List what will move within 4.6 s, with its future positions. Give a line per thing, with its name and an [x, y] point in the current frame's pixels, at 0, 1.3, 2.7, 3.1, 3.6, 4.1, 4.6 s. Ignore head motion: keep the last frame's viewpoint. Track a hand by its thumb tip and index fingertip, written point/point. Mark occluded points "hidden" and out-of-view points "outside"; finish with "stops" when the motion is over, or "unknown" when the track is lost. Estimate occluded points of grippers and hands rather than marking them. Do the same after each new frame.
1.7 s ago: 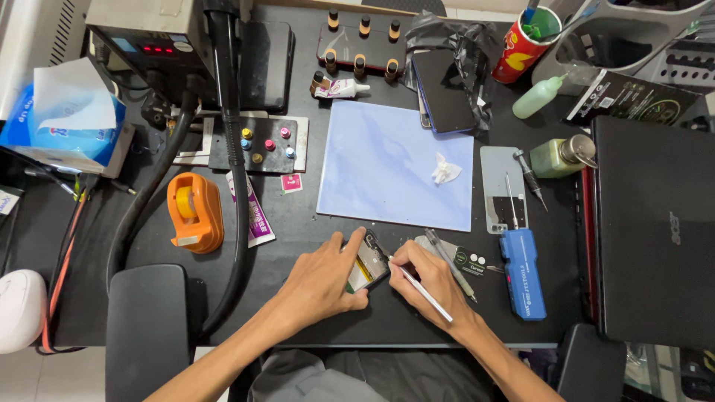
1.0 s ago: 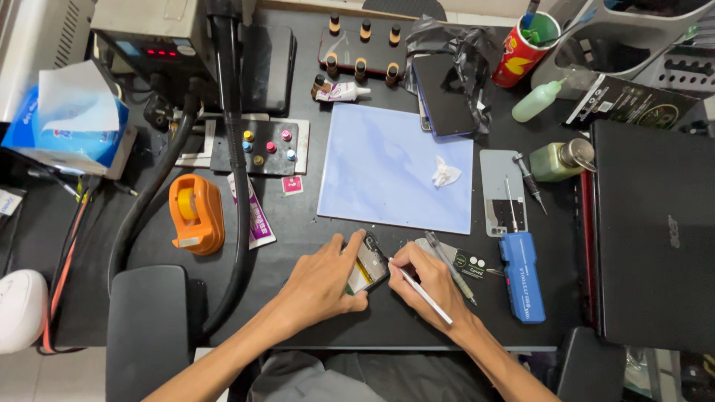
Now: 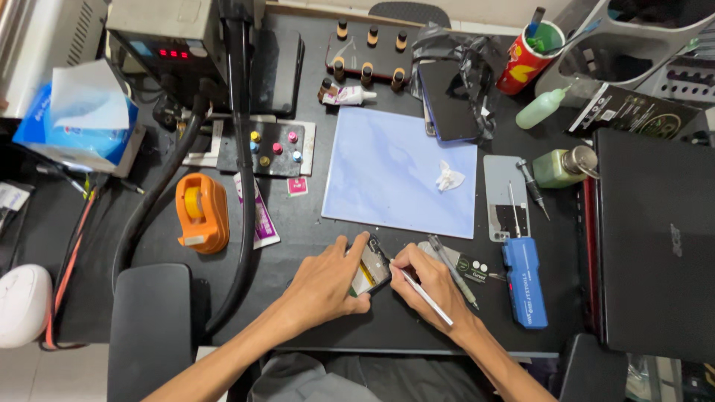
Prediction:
silver craft knife: [420, 291] [422, 296] [419, 287] [433, 267] [429, 275] [421, 274] [421, 273]
left hand: [366, 302]/[361, 233] [367, 304]/[361, 233] [364, 301]/[361, 232] [369, 299]/[370, 232] [369, 293]/[385, 241] [370, 294]/[389, 248] [373, 289]/[388, 245]
right hand: [393, 271]/[400, 266] [394, 274]/[404, 270] [393, 266]/[400, 261] [411, 248]/[411, 240] [404, 257]/[408, 246] [403, 261]/[412, 255] [402, 263]/[412, 256]

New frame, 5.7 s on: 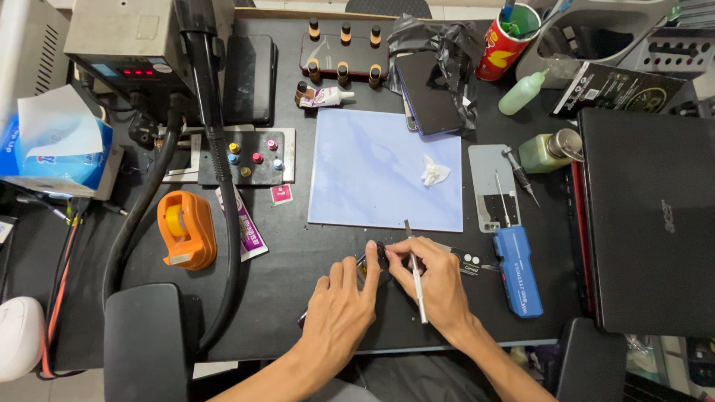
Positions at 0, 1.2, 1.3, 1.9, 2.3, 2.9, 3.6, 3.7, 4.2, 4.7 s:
silver craft knife: [416, 274] [407, 273] [407, 274] [415, 279] [421, 272] [413, 289] [409, 291] [408, 290] [411, 295] [410, 289]
left hand: [360, 300]/[366, 245] [361, 293]/[371, 246] [361, 291]/[370, 244] [363, 299]/[361, 237] [356, 299]/[359, 228] [353, 300]/[351, 233] stops
right hand: [389, 259]/[392, 249] [390, 265]/[397, 259] [390, 265]/[397, 259] [403, 268]/[407, 262] [403, 264]/[403, 243] [390, 277]/[398, 267] [388, 275]/[395, 269] [386, 275]/[393, 269] [389, 277]/[399, 273] [386, 270]/[396, 267]

